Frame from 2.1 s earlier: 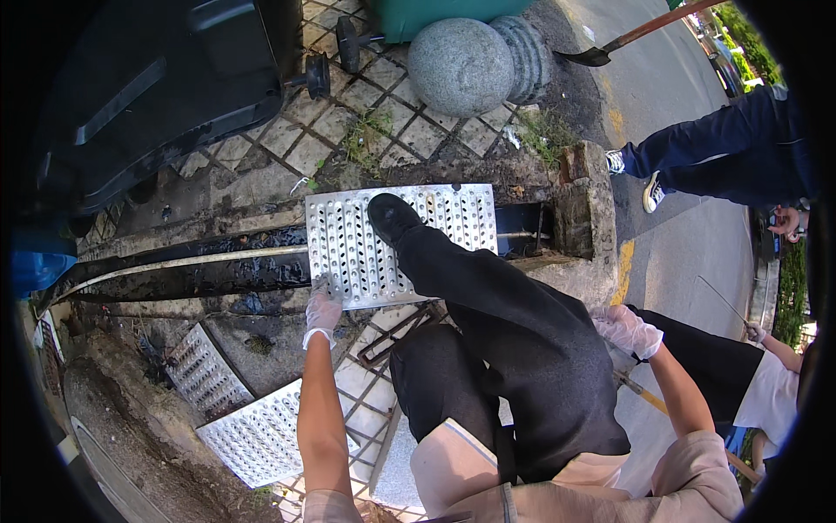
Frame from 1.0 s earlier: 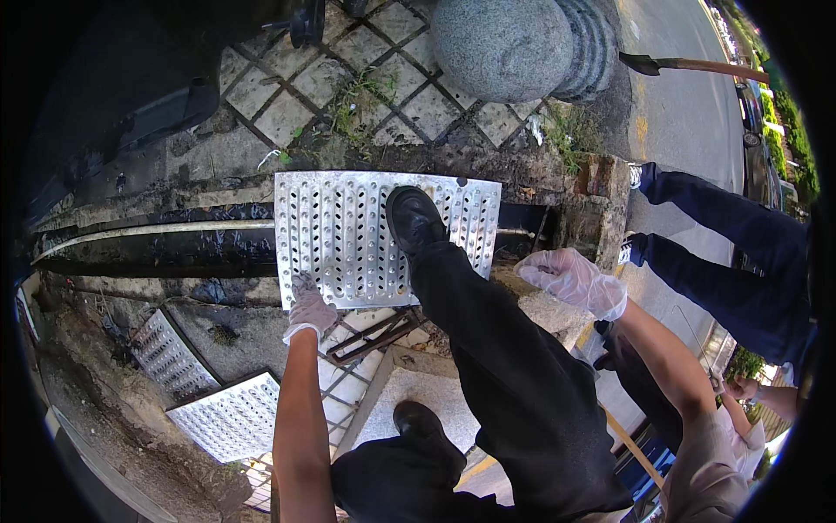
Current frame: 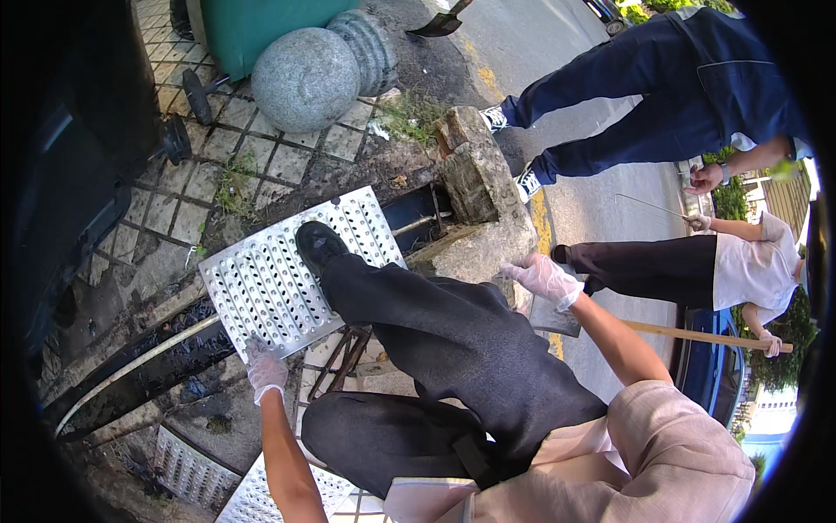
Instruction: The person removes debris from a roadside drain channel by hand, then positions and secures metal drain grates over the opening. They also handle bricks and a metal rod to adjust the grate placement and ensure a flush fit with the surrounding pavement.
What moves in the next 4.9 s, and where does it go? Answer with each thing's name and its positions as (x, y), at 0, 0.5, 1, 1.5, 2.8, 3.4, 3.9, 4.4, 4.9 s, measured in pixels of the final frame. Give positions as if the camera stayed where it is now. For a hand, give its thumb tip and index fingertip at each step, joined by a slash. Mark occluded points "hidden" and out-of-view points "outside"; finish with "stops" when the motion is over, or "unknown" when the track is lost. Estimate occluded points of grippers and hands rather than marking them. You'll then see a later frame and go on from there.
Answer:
left hand: (275, 354)/(256, 342) (268, 376)/(258, 363) (234, 333)/(232, 325) (267, 260)/(262, 253) (447, 238)/(435, 244) (464, 479)/(461, 472) outside outside outside
right hand: (505, 268)/(511, 276) (477, 233)/(476, 232) (472, 250)/(467, 235) (465, 312)/(469, 315) outside outside outside outside outside

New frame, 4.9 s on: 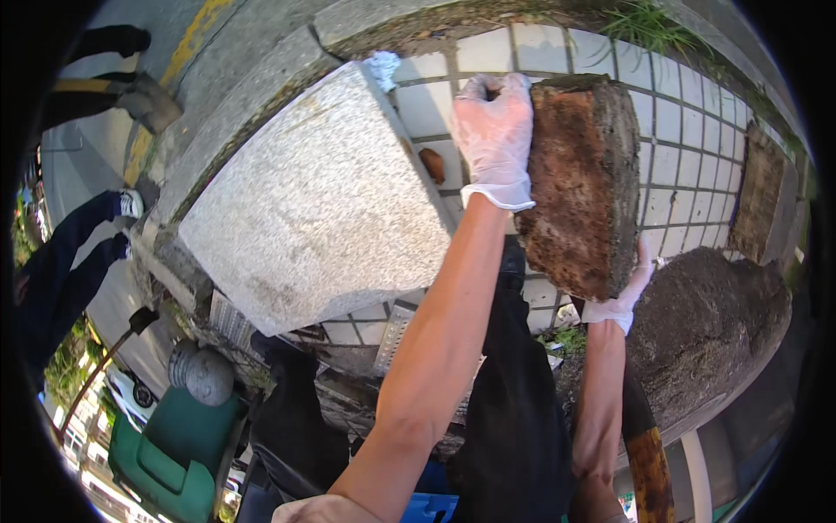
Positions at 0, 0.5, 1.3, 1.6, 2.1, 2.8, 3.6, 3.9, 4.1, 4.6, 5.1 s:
reddish-brown brick block: (581, 186) (229, 391) (149, 421) (150, 420) (146, 403) (177, 335) (181, 307) (180, 304) stops
left hand: (505, 78)/(502, 98) (208, 349)/(216, 350) (162, 416)/(162, 405) (169, 423)/(169, 406) (174, 420)/(176, 404) (195, 355)/(200, 344) (181, 327)/(195, 317) (180, 325)/(195, 318) (179, 323)/(191, 319) (178, 320)/(187, 317) (198, 319)/(199, 297)
right hand: (642, 240)/(616, 222) (312, 391)/(306, 360) (141, 411)/(149, 405) (138, 400)/(140, 391) (134, 372)/(136, 363) (161, 313)/(170, 298) (167, 297)/(178, 273) (166, 298)/(176, 269) (167, 294)/(177, 263) (169, 288)/(180, 261) (173, 315)/(166, 301)

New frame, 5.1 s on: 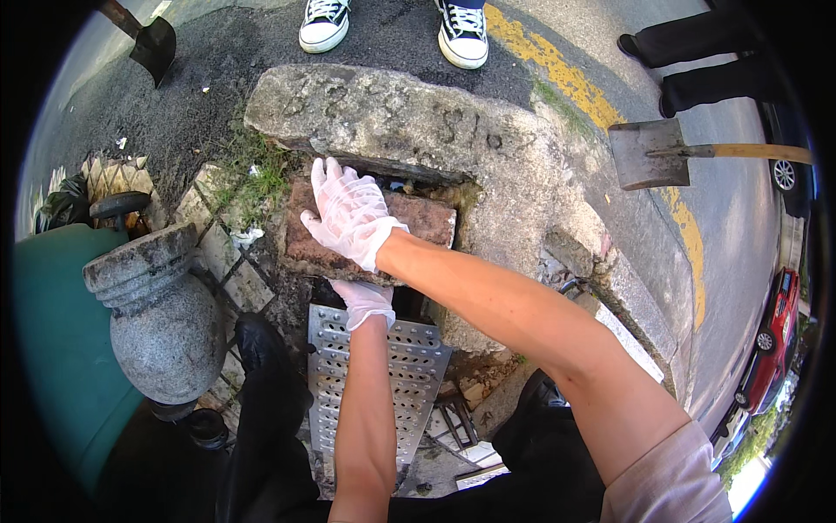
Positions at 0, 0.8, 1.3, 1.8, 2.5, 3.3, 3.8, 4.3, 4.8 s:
reddish-brown brick block: (370, 233) (374, 221) (366, 223) (372, 216) (374, 210) (382, 217) (382, 217) (382, 217) hidden
left hand: (315, 270)/(343, 238) (327, 254)/(355, 229) (324, 254)/(353, 222) (334, 241)/(364, 219) (352, 230)/(372, 218) (267, 316)/(308, 300) (156, 430)/(280, 422) unknown
right hand: (306, 215)/(317, 169) (320, 275)/(306, 171) (379, 268)/(340, 183) (387, 245)/(340, 176) (361, 265)/(332, 222) (376, 359)/(373, 356) unknown

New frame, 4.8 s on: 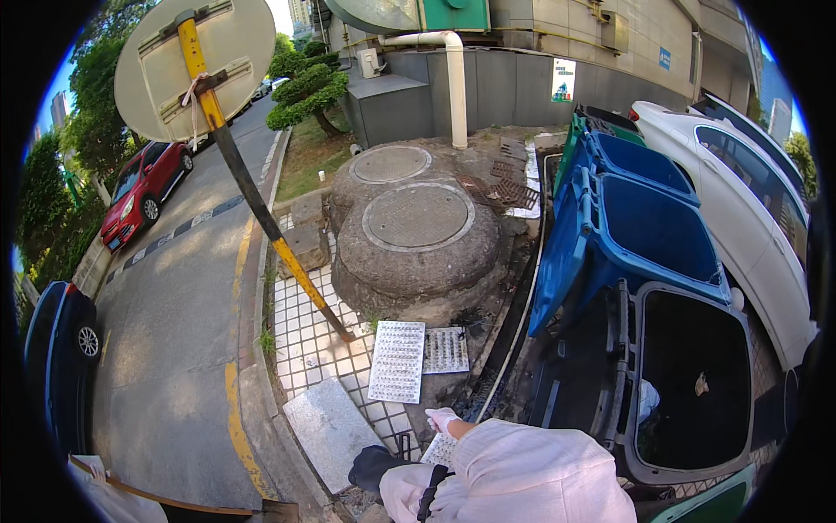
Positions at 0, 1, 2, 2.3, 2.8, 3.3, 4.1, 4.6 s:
left hand: outside outside (228, 480)/(234, 477) (231, 440)/(238, 439) (235, 364)/(242, 365) (240, 351)/(247, 351) (238, 408)/(248, 413) (223, 374)/(232, 379)
right hand: (425, 409)/(431, 418) (431, 419)/(440, 430) (326, 364)/(329, 367) (357, 362)/(357, 367) (352, 311)/(349, 321) (327, 278)/(324, 286) (247, 229)/(247, 235) (255, 200)/(255, 207)

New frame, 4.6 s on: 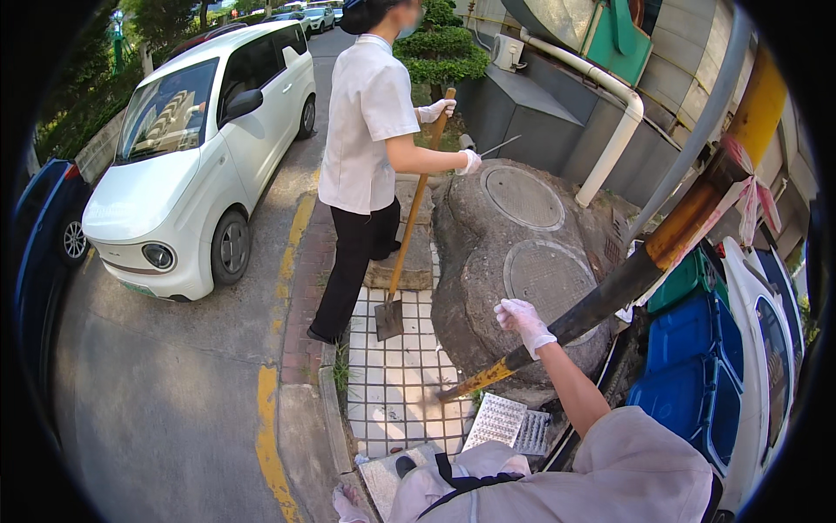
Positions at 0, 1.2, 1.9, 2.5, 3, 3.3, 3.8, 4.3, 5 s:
left hand: (344, 488)/(344, 484) (349, 522)/(353, 518) outside outside outside outside (554, 448)/(548, 449) (548, 419)/(542, 422) (540, 395)/(536, 398)
right hand: (503, 302)/(499, 313) (463, 321)/(458, 328) (355, 387)/(354, 397) (349, 411)/(342, 417) (340, 452)/(349, 453) (336, 479)/(344, 476) (349, 511)/(354, 505) outside outside

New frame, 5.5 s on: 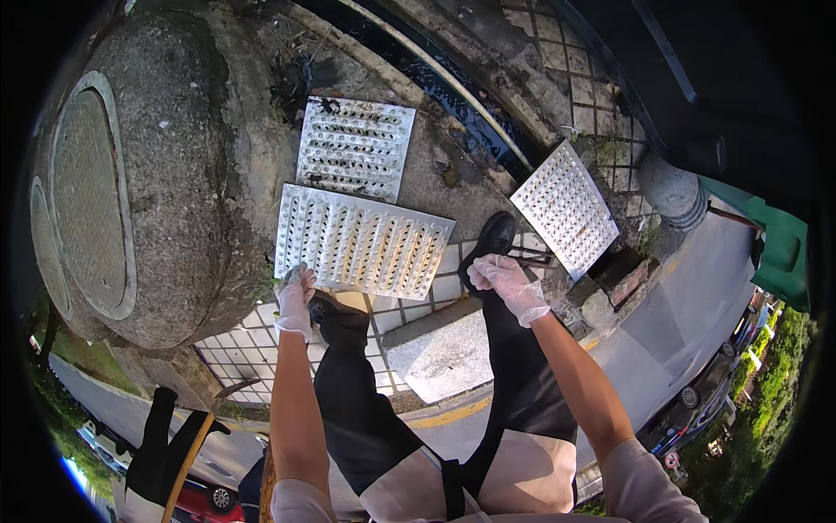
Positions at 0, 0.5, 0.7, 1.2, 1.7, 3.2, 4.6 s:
perforated metal drain grate: (362, 243) (363, 238) (362, 238) (352, 228) (377, 213) (484, 106) (477, 112)
left hand: (295, 271)/(302, 269) (332, 271)/(328, 275) (330, 277)/(321, 280) (328, 256)/(323, 250) (344, 227)/(340, 223) (433, 110)/(435, 105) (417, 48)/(413, 54)
right hand: (477, 261)/(478, 274) (427, 277)/(427, 287) (431, 282)/(430, 289) (422, 307)/(420, 314) (444, 316)/(439, 323) (516, 172)/(519, 176) (479, 159)/(503, 153)

